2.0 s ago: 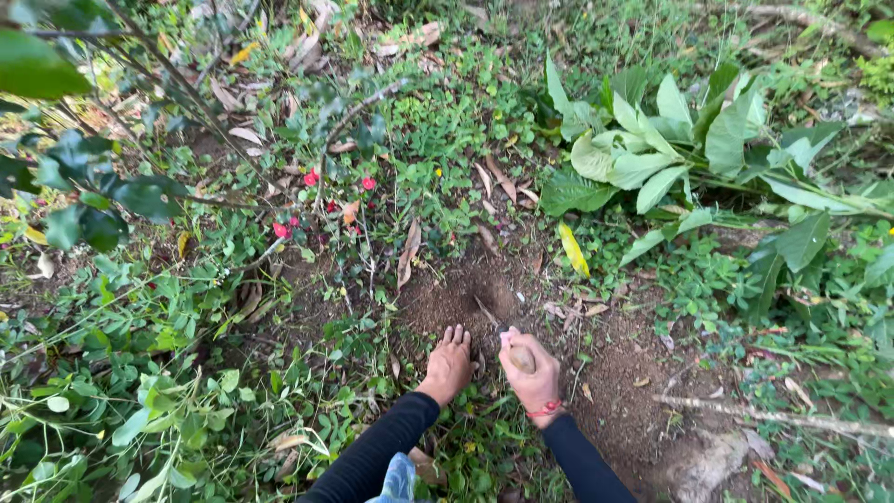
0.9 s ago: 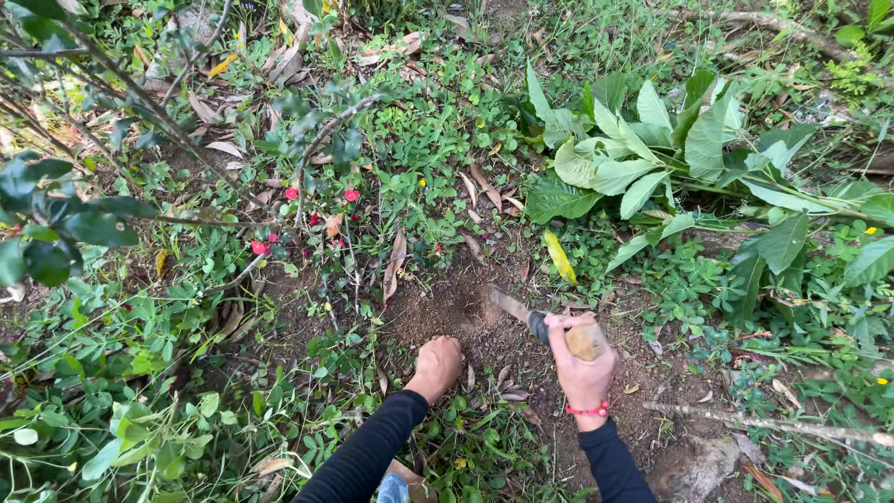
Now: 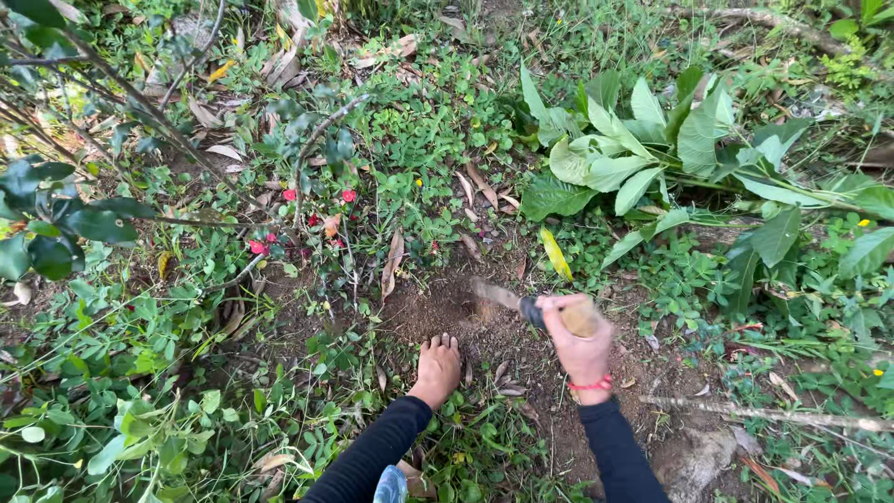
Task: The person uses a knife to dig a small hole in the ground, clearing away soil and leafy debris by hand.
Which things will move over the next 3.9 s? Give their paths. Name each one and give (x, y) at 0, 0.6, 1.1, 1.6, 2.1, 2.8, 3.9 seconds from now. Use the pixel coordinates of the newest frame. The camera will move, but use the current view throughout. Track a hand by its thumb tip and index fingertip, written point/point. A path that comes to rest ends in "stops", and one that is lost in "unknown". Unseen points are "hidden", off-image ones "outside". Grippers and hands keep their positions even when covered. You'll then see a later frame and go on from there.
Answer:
right hand: (552, 309)/(554, 304) (560, 310)/(564, 307) (557, 306)/(562, 307) (554, 317)/(555, 316) (548, 316)/(557, 323) (554, 295)/(551, 298) (573, 314)/(574, 316)

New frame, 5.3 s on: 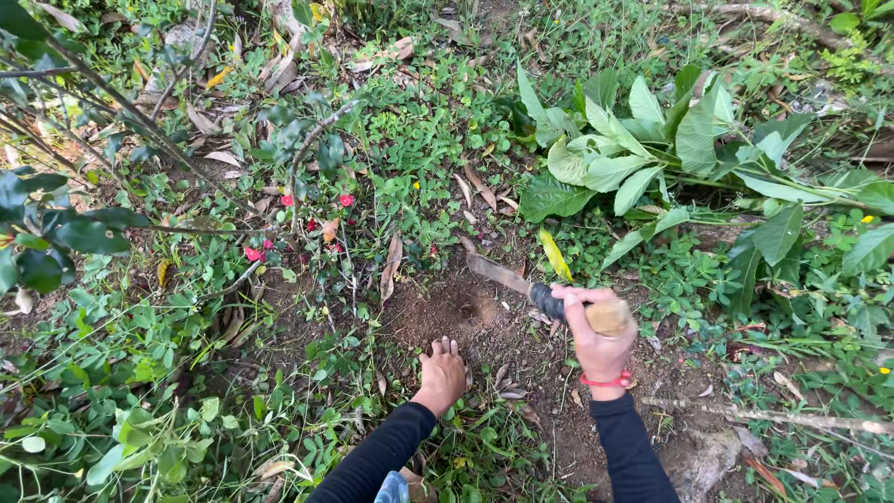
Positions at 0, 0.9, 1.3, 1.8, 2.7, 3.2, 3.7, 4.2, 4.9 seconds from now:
knife with wooden handle and black wrap: (545, 296) (540, 313) (540, 310) (530, 319) (536, 311) (542, 314) (485, 286) (532, 292) (523, 318)
left hand: (461, 368)/(453, 340) (463, 372)/(452, 339) (467, 375)/(454, 348) (464, 383)/(455, 353) (461, 374)/(452, 342) (459, 366)/(451, 338) (439, 311)/(434, 308) (467, 359)/(458, 344) (477, 353)/(459, 331)
right hand: (572, 301)/(580, 302) (560, 299)/(558, 297) (570, 304)/(579, 306) (546, 309)/(544, 309) (571, 304)/(575, 304) (574, 298)/(568, 296) (475, 275)/(483, 271) (549, 294)/(556, 292) (539, 318)/(540, 320)

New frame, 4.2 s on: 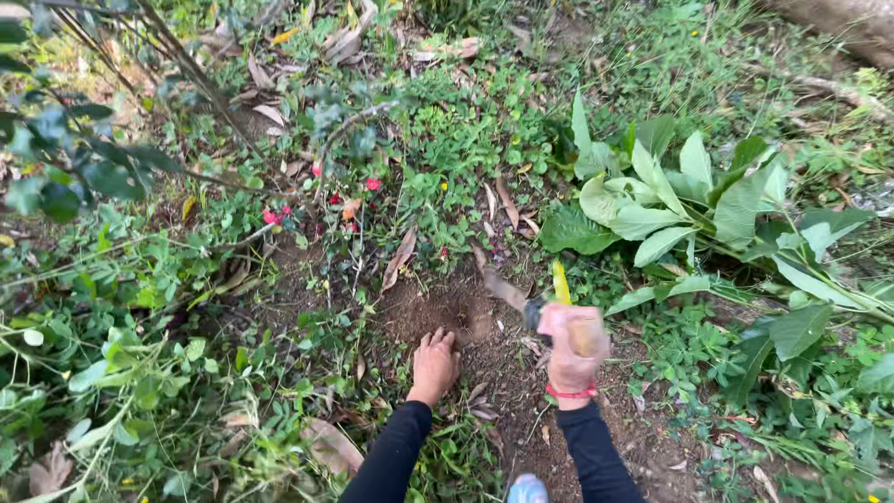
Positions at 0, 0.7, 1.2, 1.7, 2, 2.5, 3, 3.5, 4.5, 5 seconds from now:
knife with wooden handle and black wrap: (534, 313) (517, 335) (543, 314) (534, 332) (550, 314) (531, 322) (528, 332) (543, 307) (545, 319) (534, 324)
right hand: (550, 319)/(557, 319) (534, 340)/(534, 342) (572, 313)/(583, 318) (568, 311)/(571, 315) (587, 315)/(599, 318) (569, 305)/(570, 316) (550, 321)/(555, 324) (588, 304)/(594, 304) (571, 318)/(572, 324) (572, 301)/(572, 310)

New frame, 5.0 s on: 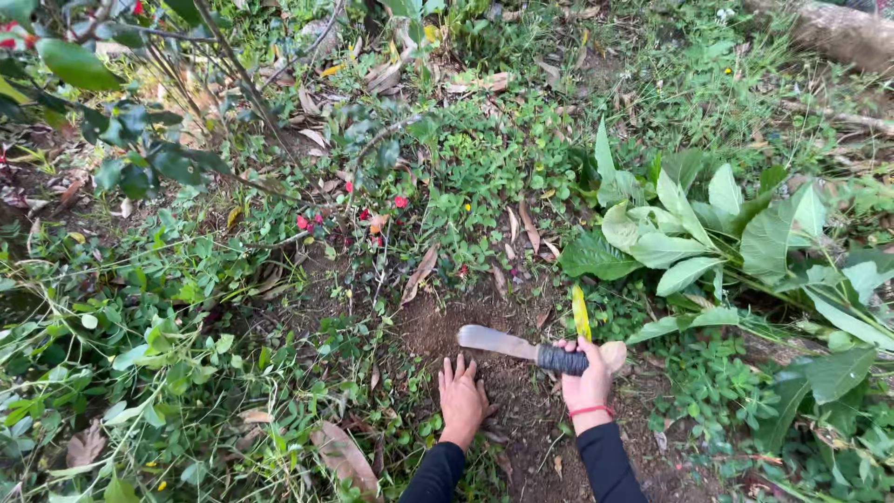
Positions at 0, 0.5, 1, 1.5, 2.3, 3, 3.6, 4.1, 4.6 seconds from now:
knife with wooden handle and black wrap: (545, 355) (528, 355) (537, 354) (545, 344) (553, 325) (512, 356) (541, 332) (533, 333) (531, 341)
left hand: (479, 378)/(471, 358) (477, 383)/(470, 363) (476, 388)/(469, 369) (464, 377)/(463, 366) (413, 287)/(415, 282) (456, 368)/(458, 363) stops
right hand: (585, 335)/(584, 343) (535, 348)/(533, 354) (552, 361)/(549, 368) (564, 348)/(562, 356) (573, 324)/(573, 329) (513, 361)/(515, 362) (563, 336)/(565, 344) (557, 343)/(554, 349) (545, 351)/(547, 354)

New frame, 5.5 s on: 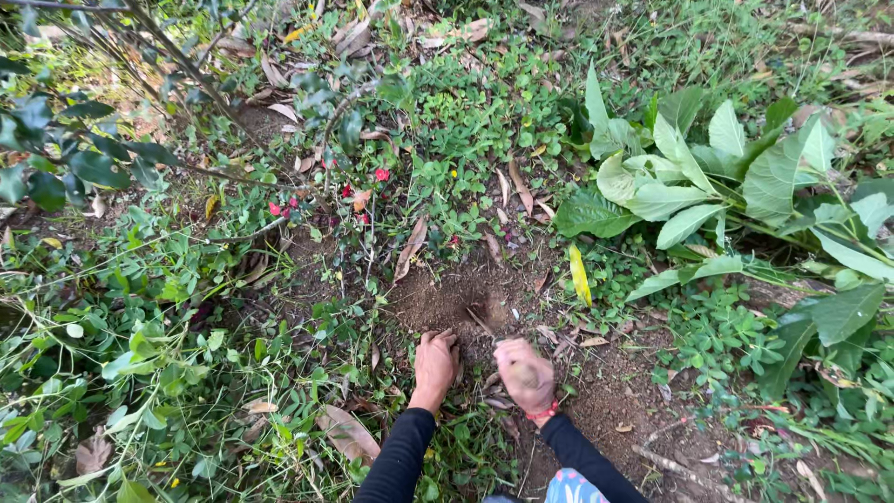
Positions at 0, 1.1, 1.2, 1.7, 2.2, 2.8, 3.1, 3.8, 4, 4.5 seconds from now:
knife with wooden handle and black wrap: (499, 344) (508, 336) (513, 326) (483, 369) (532, 323) (550, 318) (538, 326) (550, 314) (515, 340) (517, 340)
left hand: (454, 348)/(453, 337) (455, 355)/(452, 340) (455, 355)/(452, 339) (456, 368)/(452, 350) (450, 356)/(448, 342) (444, 346)/(437, 328) (446, 344)/(443, 329) (452, 348)/(447, 333) stops
right hand: (497, 361)/(499, 359) (511, 344)/(514, 348) (524, 344)/(529, 351) (480, 400)/(476, 383) (549, 313)/(558, 316) (567, 312)/(571, 307) (567, 321)/(564, 317) (567, 326)/(572, 323) (532, 341)/(535, 333) (522, 343)/(525, 335)

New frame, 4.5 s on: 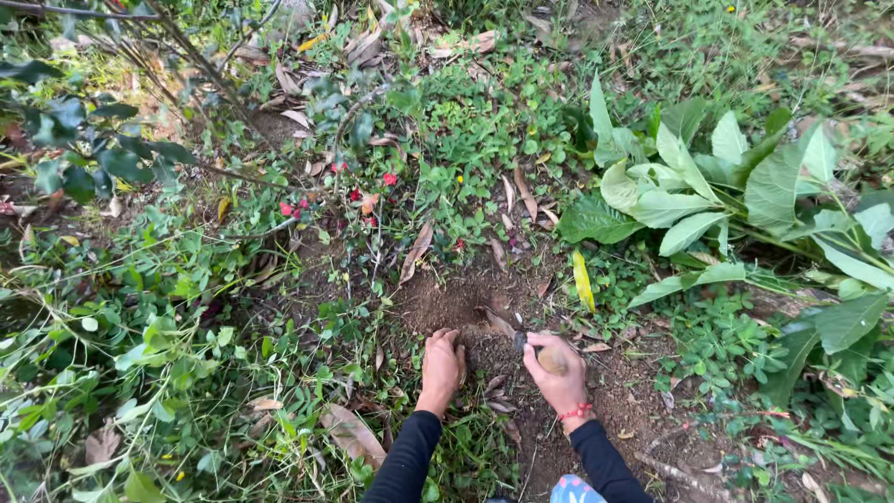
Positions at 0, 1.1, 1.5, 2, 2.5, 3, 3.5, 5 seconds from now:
knife with wooden handle and black wrap: (521, 341) (543, 319) (531, 341) (529, 345) (547, 317) (530, 341) (521, 352) (528, 322)
left hand: (458, 347)/(454, 333) (461, 354)/(456, 338) (464, 352)/(457, 338) (464, 350)/(460, 335) (468, 351)/(463, 335) (469, 352)/(463, 335) (469, 350)/(463, 335) (380, 242)/(365, 254)
right hand: (526, 344)/(528, 337) (572, 316)/(572, 313) (536, 344)/(539, 338) (539, 355)/(542, 346) (573, 307)/(569, 308) (532, 347)/(533, 339) (527, 366)/(529, 356) (538, 327)/(539, 318)

